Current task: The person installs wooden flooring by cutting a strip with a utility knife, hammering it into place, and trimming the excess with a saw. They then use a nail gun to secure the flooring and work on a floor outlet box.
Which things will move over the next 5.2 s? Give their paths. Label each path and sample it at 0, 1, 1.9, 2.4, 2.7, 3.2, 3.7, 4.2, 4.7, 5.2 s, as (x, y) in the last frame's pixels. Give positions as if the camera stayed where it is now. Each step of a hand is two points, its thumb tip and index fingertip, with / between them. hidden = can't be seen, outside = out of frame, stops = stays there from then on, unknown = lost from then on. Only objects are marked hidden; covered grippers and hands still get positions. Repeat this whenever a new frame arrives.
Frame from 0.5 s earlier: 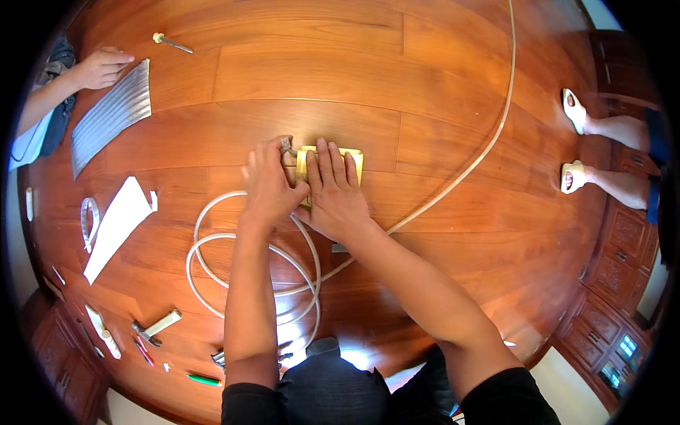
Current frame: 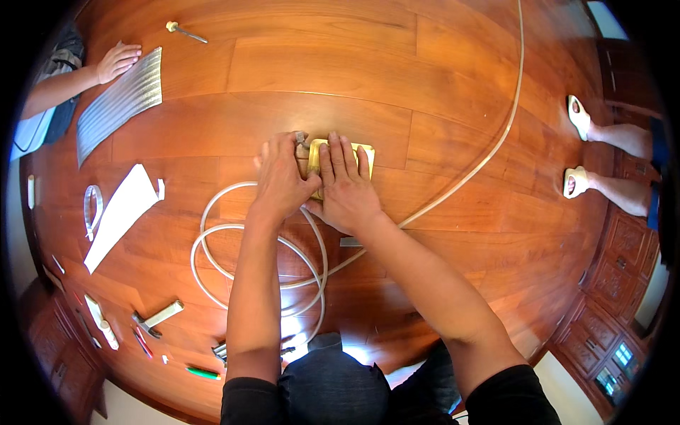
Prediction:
left hand: (311, 174)/(300, 137) (306, 147)/(299, 140) (308, 166)/(298, 161) (312, 170)/(301, 168) (302, 163)/(298, 158) (313, 169)/(300, 157) (317, 171)/(303, 156) (309, 166)/(302, 153) (308, 167)/(301, 157) (316, 170)/(303, 159)
right hand: (302, 201)/(324, 146) (333, 202)/(336, 157) (342, 199)/(341, 164) (345, 187)/(357, 152) (426, 179)/(443, 164) (424, 199)/(442, 183) (332, 175)/(327, 168) (429, 197)/(423, 171) (342, 205)/(351, 167) (342, 206)/(353, 169)

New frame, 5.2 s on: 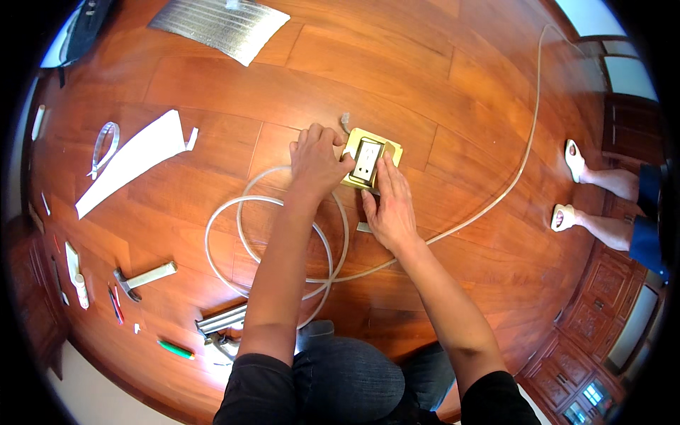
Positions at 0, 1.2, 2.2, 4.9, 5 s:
right hand: (367, 192)/(384, 160) (359, 190)/(361, 159) (412, 196)/(428, 173) (362, 194)/(367, 162) (358, 193)/(362, 161)

